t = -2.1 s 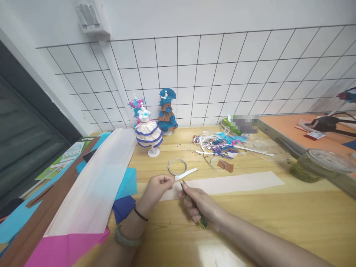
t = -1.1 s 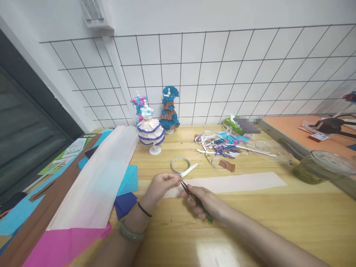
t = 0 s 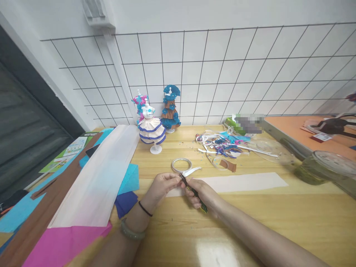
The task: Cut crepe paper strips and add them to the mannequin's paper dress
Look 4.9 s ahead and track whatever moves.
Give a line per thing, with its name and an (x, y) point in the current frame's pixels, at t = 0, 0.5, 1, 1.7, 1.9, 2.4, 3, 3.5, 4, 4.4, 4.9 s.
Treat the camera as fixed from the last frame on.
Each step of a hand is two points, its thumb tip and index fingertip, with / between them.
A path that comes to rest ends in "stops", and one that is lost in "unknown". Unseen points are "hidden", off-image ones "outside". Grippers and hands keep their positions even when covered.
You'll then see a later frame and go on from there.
yellow and green thread snips: (194, 193) (195, 192) (191, 203) (203, 207) stops
mannequin in cream dress with blue stripes: (151, 129) (151, 129) (151, 129) (151, 129) (151, 129) (151, 129) (151, 129) (151, 129) (151, 129) (151, 129) (161, 136)
narrow white tape strip: (191, 171) (191, 170) (189, 169) (189, 168) (189, 164) (183, 177) (183, 181) stops
left hand: (183, 179)/(183, 183) (183, 180)/(183, 182) (181, 178)/(180, 180) (182, 179)/(181, 180) (182, 178)/(181, 179) (174, 172)/(174, 174) (172, 171)/(173, 171) (160, 161)/(164, 159) (144, 121)/(132, 106) (155, 115)/(150, 107) (163, 108)/(151, 105)
right hand: (185, 177)/(184, 187) (186, 178)/(184, 187) (191, 203)/(192, 214) (183, 177)/(187, 182) (186, 175)/(189, 181) (189, 190)/(182, 183) (171, 168)/(173, 172) (176, 163)/(177, 168) (184, 159)/(177, 163) (193, 154)/(182, 155) (197, 155)/(187, 153)

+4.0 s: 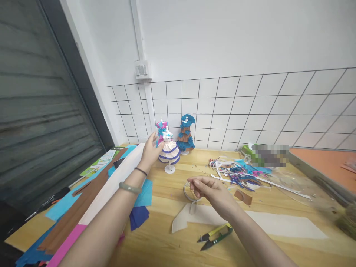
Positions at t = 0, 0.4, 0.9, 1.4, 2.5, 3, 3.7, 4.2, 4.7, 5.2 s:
mannequin in cream dress with blue stripes: (169, 150) (168, 150) (176, 157) (186, 159) (191, 161) (195, 161) (194, 161) (183, 159) (188, 163) (208, 159)
left hand: (164, 143)/(156, 131) (173, 139)/(169, 132) (180, 135)/(171, 132) (186, 140)/(181, 140) (193, 146)/(183, 137) (196, 152)/(187, 140) (194, 154)/(186, 141) (183, 146)/(172, 136) (190, 147)/(181, 138) (216, 143)/(210, 138)
right hand: (194, 180)/(188, 183) (201, 176)/(193, 176) (204, 177)/(197, 175) (213, 174)/(204, 166) (206, 174)/(199, 172) (205, 178)/(196, 169) (201, 181)/(193, 168) (202, 182)/(195, 169) (205, 175)/(204, 156) (226, 162)/(237, 147)

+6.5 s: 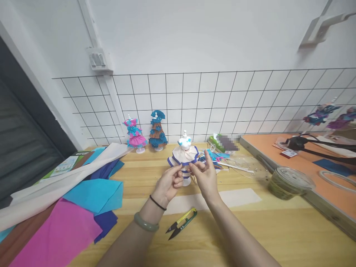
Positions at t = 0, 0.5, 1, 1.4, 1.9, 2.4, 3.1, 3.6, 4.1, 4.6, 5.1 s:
right hand: (191, 163)/(206, 150) (190, 166)/(189, 163) (183, 165)/(181, 162) (184, 169)/(182, 163) (183, 168)/(181, 162) (183, 169)/(181, 162) (183, 167)/(181, 163) (188, 169)/(187, 161) (178, 162)/(179, 165) (182, 158)/(187, 166) (175, 162)/(177, 167)

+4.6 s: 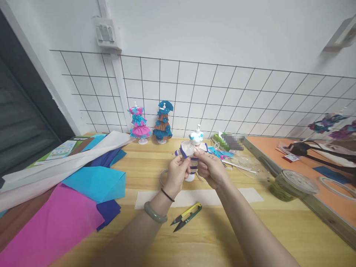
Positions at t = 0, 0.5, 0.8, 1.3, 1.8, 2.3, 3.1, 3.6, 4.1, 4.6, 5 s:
left hand: (192, 157)/(190, 160) (192, 156)/(189, 163) (192, 157)/(188, 163) (192, 158)/(189, 163) (190, 157)/(189, 160) (190, 158)/(187, 163) (187, 160)/(185, 163) (188, 155)/(184, 166) (195, 160)/(187, 165) (196, 161)/(190, 166) (194, 161)/(190, 161)
right hand: (196, 152)/(200, 161) (187, 156)/(187, 162) (189, 156)/(191, 159) (191, 155)/(190, 159) (196, 159)/(192, 150) (192, 159)/(188, 155) (197, 161)/(189, 154) (208, 173)/(202, 165) (210, 192)/(203, 184) (210, 169)/(206, 159) (206, 162)/(200, 158)

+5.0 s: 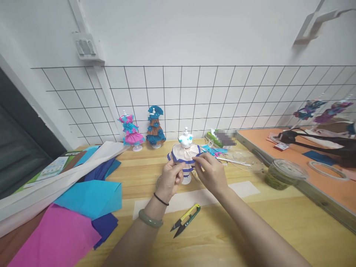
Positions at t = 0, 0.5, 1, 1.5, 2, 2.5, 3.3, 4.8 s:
mannequin in cream dress with blue stripes: (185, 155) (185, 155) (185, 156) (183, 157) (182, 159) (182, 162) (175, 162) (166, 161)
left hand: (186, 163)/(183, 163) (182, 159)/(176, 167) (183, 161)/(177, 167) (165, 153)/(167, 159) (178, 156)/(180, 151) (180, 157)/(179, 155) (172, 154)/(173, 150) (164, 151)/(164, 145)
right hand: (198, 163)/(192, 159) (185, 151)/(195, 131) (185, 148)/(194, 129) (185, 149)/(192, 129) (185, 150)/(186, 134) (184, 155)/(187, 135) (179, 152)/(179, 132) (170, 151)/(172, 127)

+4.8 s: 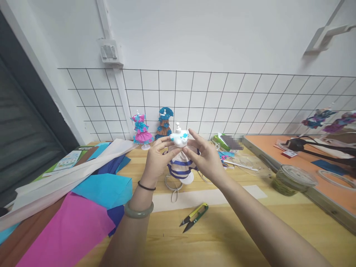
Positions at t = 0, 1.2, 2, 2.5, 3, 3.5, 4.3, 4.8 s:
yellow and green thread snips: (195, 217) (195, 217) (195, 217) (195, 217) (195, 217) (195, 217) (205, 217) (243, 175)
mannequin in cream dress with blue stripes: (181, 157) (186, 157) (188, 155) (180, 158) (157, 152) (149, 154) (149, 153) (157, 153)
left hand: (179, 148)/(179, 143) (175, 144)/(182, 140) (184, 161)/(185, 144) (175, 143)/(167, 130) (159, 143)/(150, 131) (149, 143)/(137, 131) (144, 141)/(139, 130) (147, 137)/(150, 138)
right hand: (185, 148)/(188, 126) (190, 144)/(196, 128) (186, 146)/(194, 131) (182, 145)/(186, 128) (167, 148)/(170, 130) (198, 187)/(194, 184) (207, 217)/(203, 220) (243, 177)/(243, 181)

